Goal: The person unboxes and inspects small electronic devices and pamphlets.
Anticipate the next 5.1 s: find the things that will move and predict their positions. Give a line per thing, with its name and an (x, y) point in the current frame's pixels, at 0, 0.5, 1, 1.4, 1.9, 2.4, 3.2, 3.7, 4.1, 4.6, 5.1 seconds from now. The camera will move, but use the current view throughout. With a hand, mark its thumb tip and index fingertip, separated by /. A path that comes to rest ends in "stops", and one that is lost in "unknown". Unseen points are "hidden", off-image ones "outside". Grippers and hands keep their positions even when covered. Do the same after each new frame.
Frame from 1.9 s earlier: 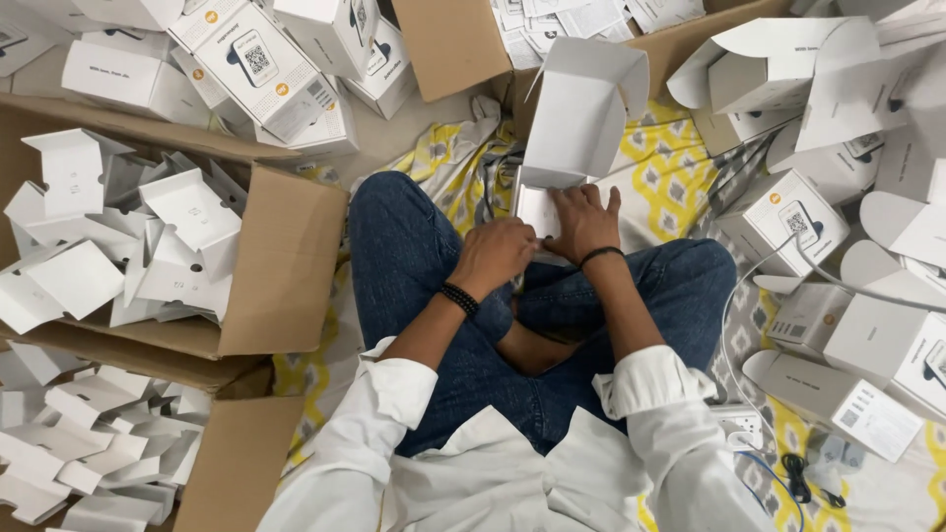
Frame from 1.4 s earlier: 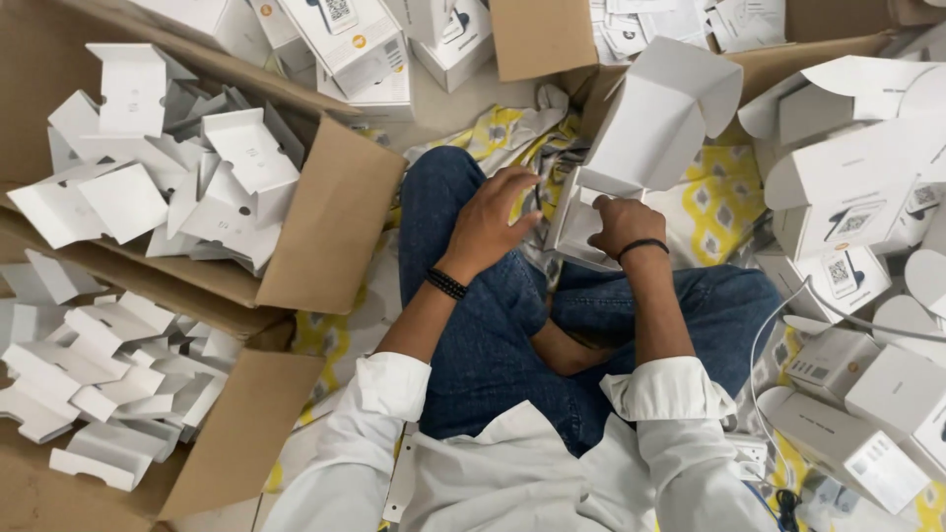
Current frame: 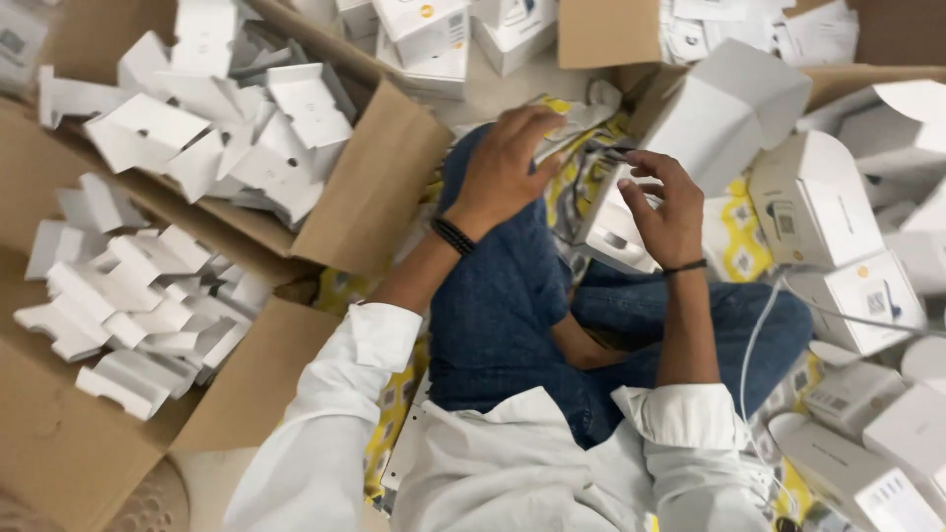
small folded cardboard insert: (618, 236) (635, 215) (674, 195) (293, 190) outside hidden hidden hidden hidden hidden hidden
Jio logo booklet: hidden hidden hidden (606, 204) (606, 204) (606, 204) (621, 211) (657, 194) (683, 187) (709, 219) (704, 222)
left hand: (557, 160)/(560, 120) (612, 235)/(610, 234) (642, 217)/(638, 203) (297, 213)/(283, 201) (75, 225)/(24, 219) (646, 195)/(650, 183) (602, 235)/(625, 201) (650, 193)/(640, 194) (672, 183)/(674, 176) (636, 231)/(648, 201) (608, 216)/(616, 205)
right hand: (623, 180)/(629, 156) (659, 236)/(663, 227) (692, 218)/(701, 199) (332, 191)/(308, 128) (333, 279)/(312, 248) (706, 210)/(701, 204) (692, 216)/(684, 209) (698, 215)/(683, 211) (712, 206)/(672, 205) (709, 222)/(707, 212) (707, 225)/(707, 214)

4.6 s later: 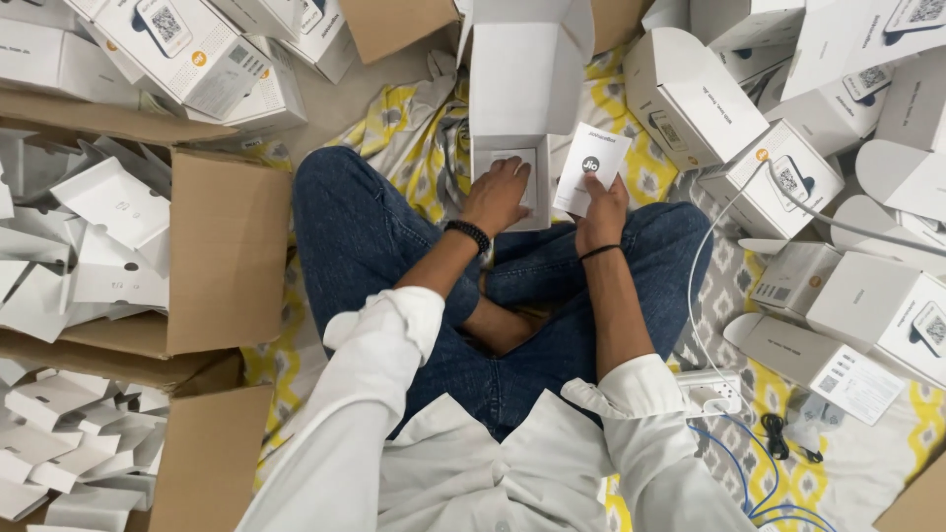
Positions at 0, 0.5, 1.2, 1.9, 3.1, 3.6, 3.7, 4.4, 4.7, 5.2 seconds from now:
white product box: (511, 140) (511, 140) (511, 140) (520, 132) (513, 137) (519, 183) (518, 204) (266, 79) hidden hidden
QR code pamphlet: (514, 166) (507, 173) (559, 175) hidden hidden hidden hidden hidden hidden hidden
left hand: (528, 203)/(529, 168) (501, 194)/(505, 179) (556, 220)/(553, 180) (508, 173)/(518, 166) (468, 109)/(449, 78) (449, 135)/(473, 143) (469, 153)/(477, 165) (136, 148)/(151, 97) outside (251, 94)/(273, 91)
right hand: (589, 172)/(586, 161) (591, 174)/(590, 162) (567, 182)/(558, 179) outside outside (625, 145)/(574, 146) (605, 158)/(576, 166) (303, 91)/(289, 37) outside (325, 137)/(318, 118)

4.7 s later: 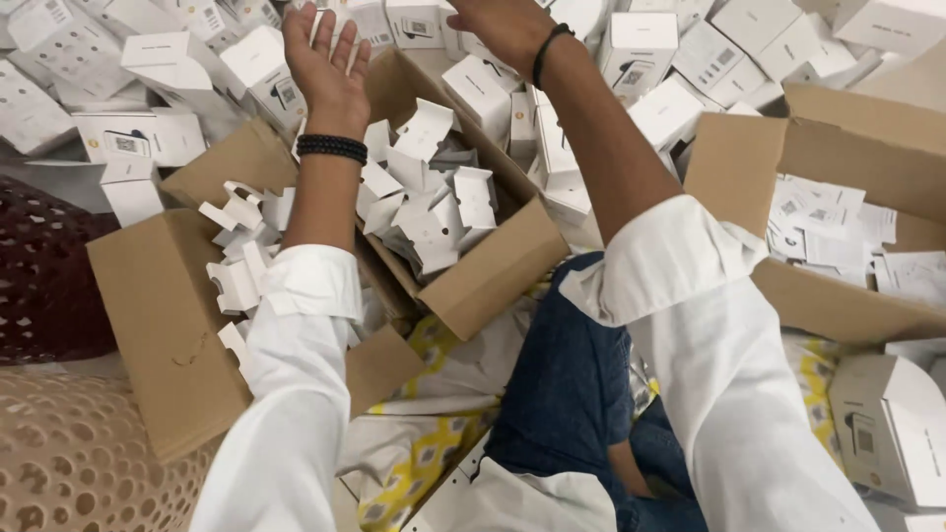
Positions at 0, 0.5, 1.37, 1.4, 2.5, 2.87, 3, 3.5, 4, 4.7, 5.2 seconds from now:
white product box: (891, 429) (891, 429) (914, 437) (917, 439) (788, 387) (762, 379) (734, 378) (732, 364) (768, 343) (755, 346) (755, 346)
white cardboard tray insert: hidden hidden hidden hidden (821, 398) (821, 398) (821, 398) (739, 397) (829, 383) (459, 137) (468, 111)
left hand: (290, 17)/(311, 2) (658, 199)/(662, 205) (831, 445)/(821, 444) (828, 441)/(819, 440) (823, 348)/(801, 340) (826, 327)/(829, 305) (815, 329)/(853, 304) (691, 397)/(734, 373) (764, 402)/(786, 346) (420, 176)/(431, 165) (696, 272)/(700, 265)
right hand: outside (692, 250)/(684, 236) (890, 487)/outside (892, 489)/outside (743, 422)/(761, 397) (714, 431)/(708, 415) (709, 432)/(698, 419) (696, 436)/(689, 421) (710, 420)/(715, 410) (526, 196)/(529, 161) (736, 317)/(732, 308)

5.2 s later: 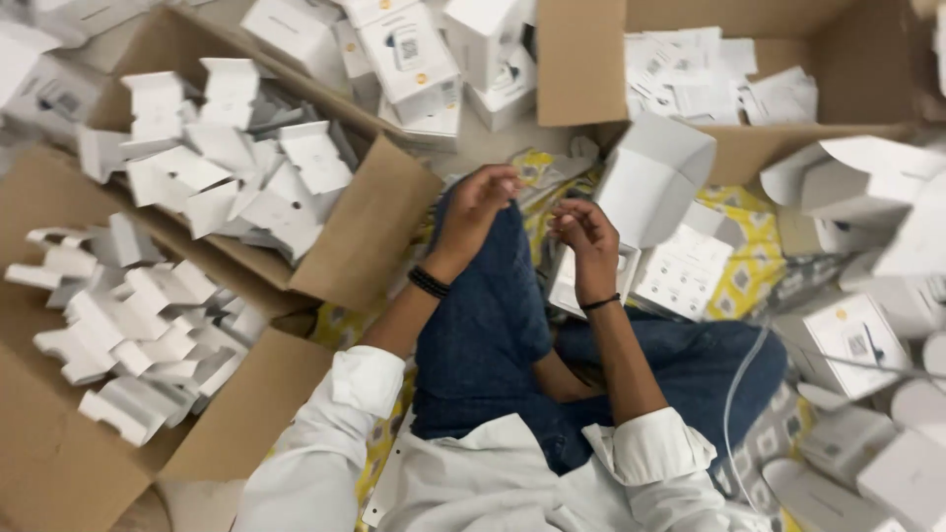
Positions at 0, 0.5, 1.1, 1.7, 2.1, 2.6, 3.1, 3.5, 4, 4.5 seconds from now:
small folded cardboard insert: (596, 279) (614, 276) (615, 221) (155, 332) (58, 292) hidden hidden hidden hidden hidden
QR code pamphlet: hidden hidden (587, 267) (587, 267) (587, 267) (587, 267) (591, 260) (603, 268) (636, 248) (664, 241)
Jio logo booklet: hidden hidden hidden hidden hidden hidden hidden hidden (654, 254) (615, 224)
left hand: (507, 185)/(516, 174) (594, 301)/(625, 257) (615, 256)/(590, 185) (199, 352)/(179, 339) (371, 237)/(374, 206) (593, 272)/(602, 258) (581, 284)/(594, 251) (592, 275)/(605, 260) (623, 243)/(624, 237) (619, 221)/(614, 224)
right hand: (567, 214)/(562, 205) (682, 269)/(675, 261) (621, 240)/(629, 214) (244, 316)/(229, 278) (465, 231)/(455, 217) (661, 250)/(652, 245) (651, 256)/(643, 251) (640, 261)/(637, 256) (642, 256)/(651, 244) (665, 251)/(660, 253)

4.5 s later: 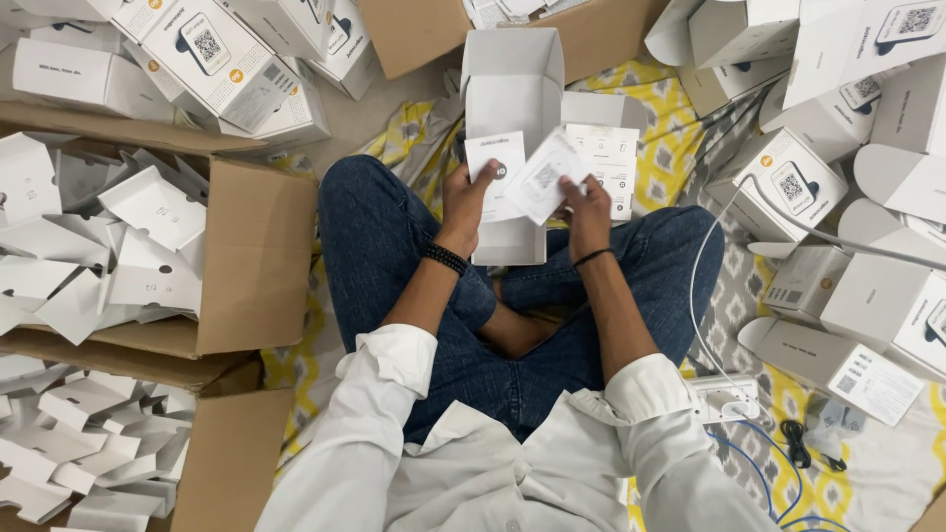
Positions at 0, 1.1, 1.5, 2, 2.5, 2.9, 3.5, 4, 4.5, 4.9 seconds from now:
white product box: (510, 163) (508, 182) (517, 221) (507, 223) (270, 157) hidden hidden hidden hidden hidden
white product box: (603, 166) (603, 166) (603, 166) (603, 166) (603, 166) (603, 166) (603, 166) (579, 175) (551, 165) (536, 186)
left hand: (498, 167)/(498, 169) (465, 142)/(457, 125) (436, 155)/(465, 170) (502, 192)/(470, 154) (103, 243)/(86, 178) outside (443, 158)/(452, 153) (535, 206)/(523, 194) (494, 162)/(506, 176) (522, 174)/(505, 162)
right hand: (559, 179)/(556, 182) (568, 91)/(561, 105) (613, 167)/(564, 168) (538, 206)/(556, 163) (305, 156)/(279, 143) outside (528, 145)/(524, 140) (578, 201)/(623, 167) (579, 214)/(595, 171) (574, 213)/(583, 176)

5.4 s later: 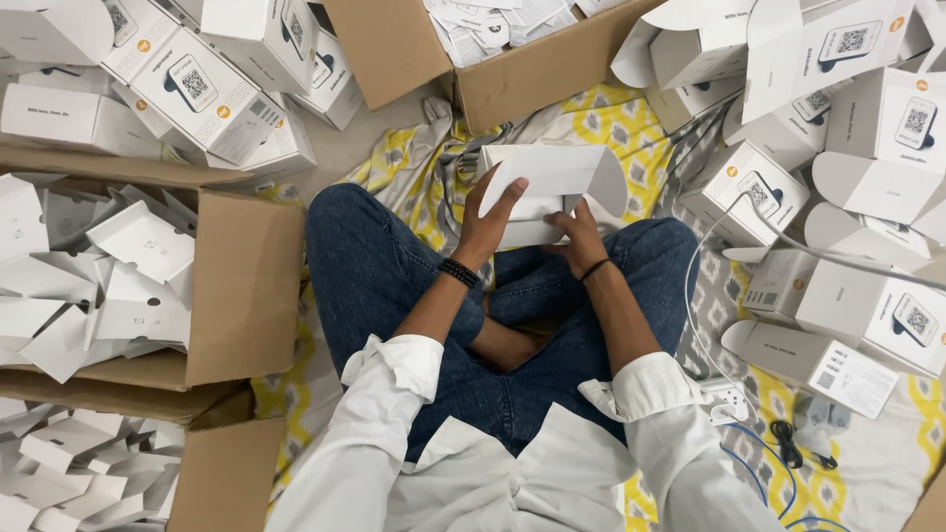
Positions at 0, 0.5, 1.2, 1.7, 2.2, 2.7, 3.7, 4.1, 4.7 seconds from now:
white product box: (541, 199) (491, 202) (477, 186) stops
white cardboard tray insert: hidden (500, 241) (505, 238) (298, 198) outside hidden hidden hidden hidden
small folded cardboard insert: hidden hidden hidden hidden (374, 282) (467, 239) (380, 216) outside outside
left hand: (523, 182)/(518, 170) (451, 95)/(439, 95) (482, 223)/(468, 205) (274, 260)/(184, 217) outside (481, 244)/(475, 209) (389, 239)/(395, 228) outside (338, 233)/(340, 216)
right hand: (550, 216)/(560, 190) (529, 267)/(533, 230) (531, 223)/(535, 199) (322, 194)/(315, 154) (193, 279)/(148, 247) (530, 204)/(527, 192) (422, 203)/(420, 168) (79, 442)/(30, 371) (356, 214)/(346, 207)

